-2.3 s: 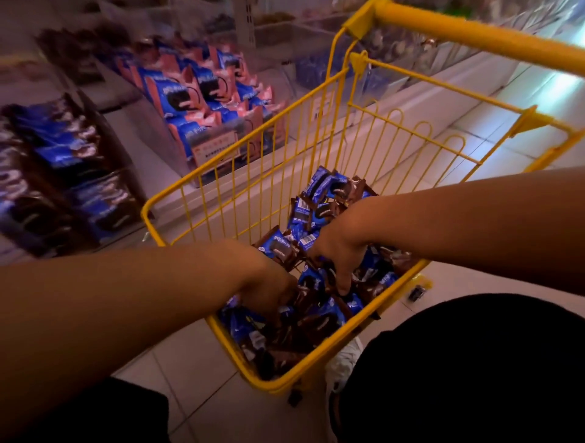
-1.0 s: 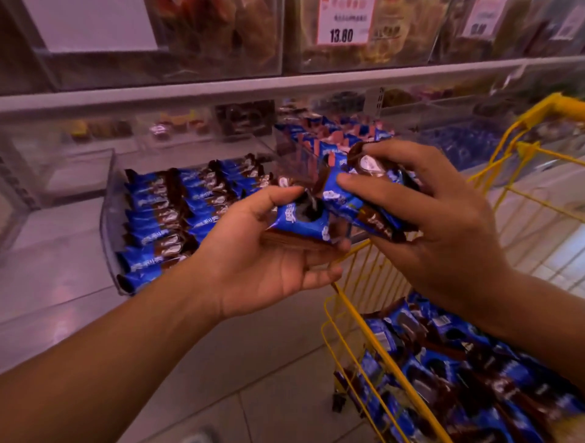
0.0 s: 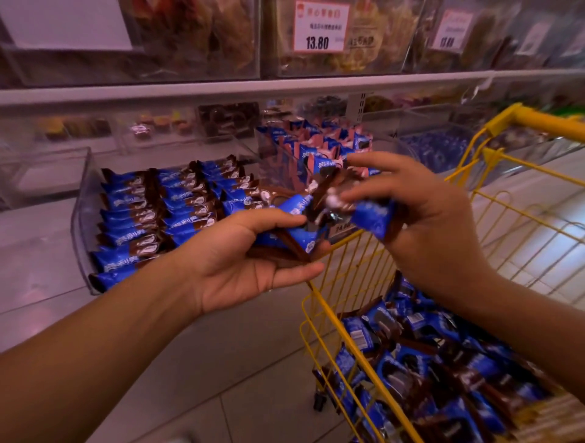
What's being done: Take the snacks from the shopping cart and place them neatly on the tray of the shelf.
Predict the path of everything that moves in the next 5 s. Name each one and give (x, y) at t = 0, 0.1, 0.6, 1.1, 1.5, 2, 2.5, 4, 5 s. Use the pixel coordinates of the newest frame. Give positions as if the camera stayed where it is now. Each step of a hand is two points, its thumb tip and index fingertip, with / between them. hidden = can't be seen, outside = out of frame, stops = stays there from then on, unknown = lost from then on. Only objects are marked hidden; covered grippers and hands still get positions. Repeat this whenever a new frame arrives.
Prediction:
clear bin with rows of blue-brown snacks: (178, 219) (178, 219) (178, 219) (178, 219) (178, 219) (178, 219) (178, 219) (178, 219) (186, 235)
bunch of blue-brown Oreo packets: (320, 219) (320, 221) (311, 217) (282, 222) (227, 184) (231, 184) (246, 205) (252, 231) (256, 228)
left hand: (308, 231)/(324, 226) (299, 216)/(329, 219) (295, 246)/(325, 225) (308, 271)/(306, 230) (236, 225)/(231, 174) (237, 209)/(240, 190) (223, 220)/(213, 199) (232, 224)/(224, 195) (145, 291)/(144, 269)
right hand: (351, 212)/(341, 188) (338, 232)/(325, 198) (346, 213)/(350, 183) (318, 223)/(320, 219) (255, 219)/(197, 133) (246, 216)/(201, 162) (264, 223)/(244, 187) (260, 252)/(245, 220) (240, 265)/(231, 246)

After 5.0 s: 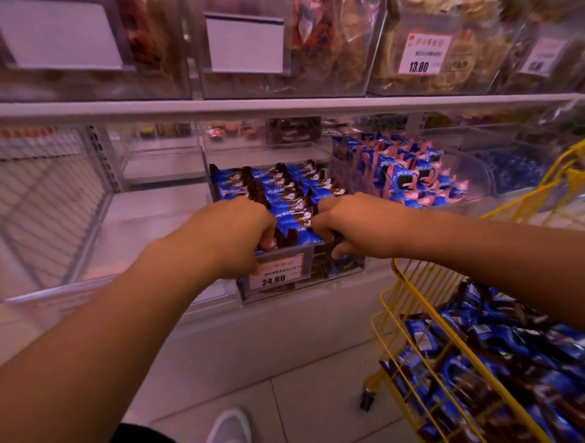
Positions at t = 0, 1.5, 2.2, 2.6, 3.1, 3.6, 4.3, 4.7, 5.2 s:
yellow shopping cart: (503, 324) (503, 324) (503, 324) (503, 324) (577, 337) (456, 356) stops
clear bin with rows of blue-brown snacks: (285, 224) (291, 213) (302, 210) stops
clear plastic bin with price tag: (137, 237) (137, 237) (161, 242) (170, 244) stops
bunch of blue-brown Oreo packets: hidden hidden hidden hidden hidden hidden hidden (438, 303) (383, 285)
left hand: (263, 264)/(267, 245) (265, 240)/(270, 207) (118, 296)/(102, 301) (171, 303)/(159, 274) (452, 325)/(436, 317) (339, 369)/(349, 368) (397, 353)/(381, 342) (394, 331)/(374, 305) (397, 274)/(395, 289)
right hand: (332, 254)/(327, 236) (293, 232)/(291, 189) (179, 276)/(186, 276) (204, 301)/(199, 265) (438, 360)/(501, 379) outside (404, 309)/(425, 307) (429, 312)/(433, 305) (383, 288)/(369, 274)

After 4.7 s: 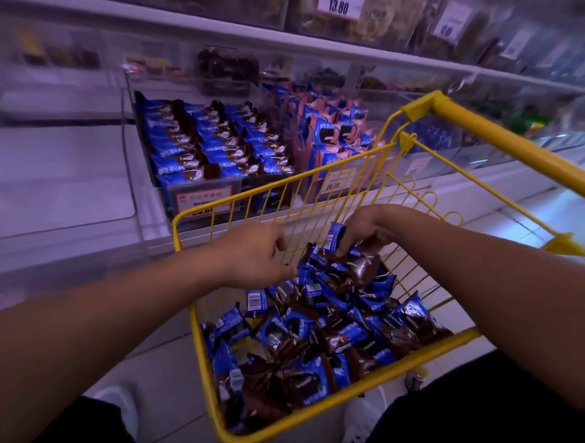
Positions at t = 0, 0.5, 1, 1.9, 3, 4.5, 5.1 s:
bunch of blue-brown Oreo packets: (347, 248) (294, 230) (292, 235) (308, 189) (305, 174) (273, 176) (277, 171)
left hand: (299, 269)/(286, 249) (304, 218)/(305, 234) (295, 235)/(289, 235) (286, 221)/(284, 186) (300, 204)/(305, 176) (264, 169)/(267, 150) (284, 209)/(277, 134)
right hand: (339, 256)/(344, 251) (293, 232)/(284, 221) (335, 286)/(330, 275) (318, 198)/(315, 148) (318, 136)/(316, 98) (299, 186)/(289, 152) (276, 210)/(278, 125)

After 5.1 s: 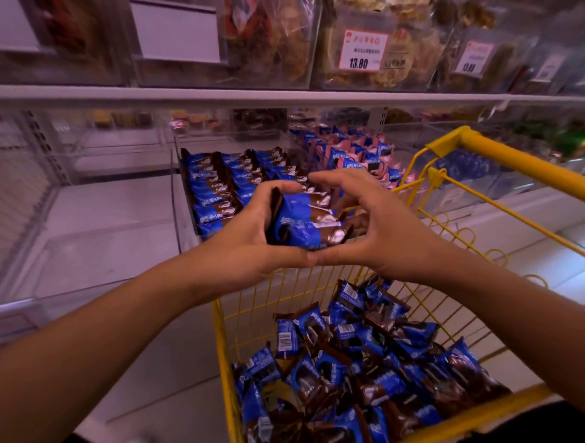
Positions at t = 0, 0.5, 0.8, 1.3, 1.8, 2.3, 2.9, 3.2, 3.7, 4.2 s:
bunch of blue-brown Oreo packets: (309, 219) (103, 183) (65, 220) stops
bunch of blue-brown Oreo packets: hidden hidden hidden hidden hidden hidden hidden hidden (338, 282) (329, 234)
left hand: (317, 258)/(308, 186) (0, 201)/(25, 189) outside outside outside (316, 358)/(308, 322) (267, 383)/(299, 341) (257, 370)/(269, 359) (327, 273)/(326, 275) (325, 191)/(347, 221)
right hand: (310, 259)/(309, 177) (88, 207)/(119, 177) (62, 233)/(76, 210) (63, 238)/(56, 204) (30, 199)/(67, 186) (383, 363)/(358, 292) (371, 362)/(354, 328) (366, 346)/(359, 330) (355, 278)/(343, 278) (326, 247)/(313, 208)

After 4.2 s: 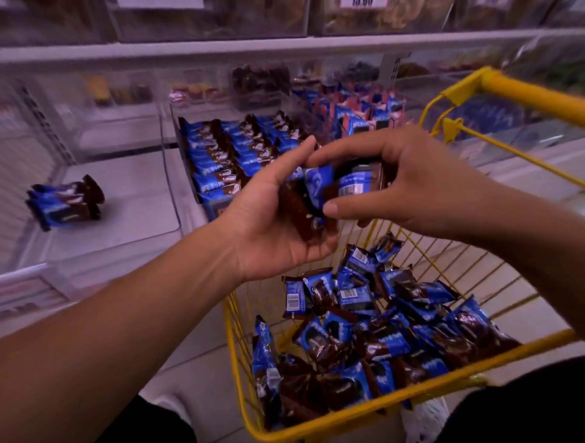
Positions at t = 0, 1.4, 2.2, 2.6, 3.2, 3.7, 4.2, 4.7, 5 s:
bunch of blue-brown Oreo packets: (329, 192) (338, 204) (337, 173) (322, 183) (320, 180) (314, 184) (268, 158) (47, 213) (55, 222)
left hand: (323, 145)/(350, 178) (320, 189)/(331, 191) (308, 184)/(317, 160) (296, 167)/(296, 150) (307, 150)/(307, 154) (270, 140)/(322, 159) (223, 108)/(256, 134) outside outside
right hand: (326, 204)/(310, 164) (358, 216)/(329, 184) (362, 152)/(345, 154) (339, 211)/(328, 166) (315, 196)/(305, 173) (302, 218)/(311, 148) (240, 208)/(237, 135) (34, 237)/(44, 199) (42, 242)/(41, 197)

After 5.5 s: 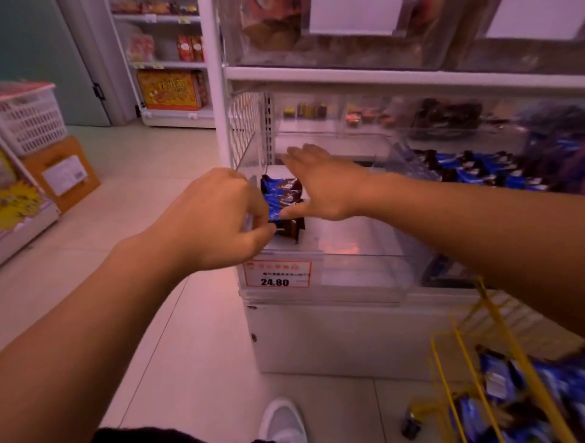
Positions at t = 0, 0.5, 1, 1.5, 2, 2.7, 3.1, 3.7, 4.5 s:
left hand: (275, 222)/(262, 232) outside outside outside/(547, 412) outside outside outside outside/(584, 223) outside
right hand: (279, 212)/(283, 155) outside outside/(552, 372) outside outside outside outside outside outside

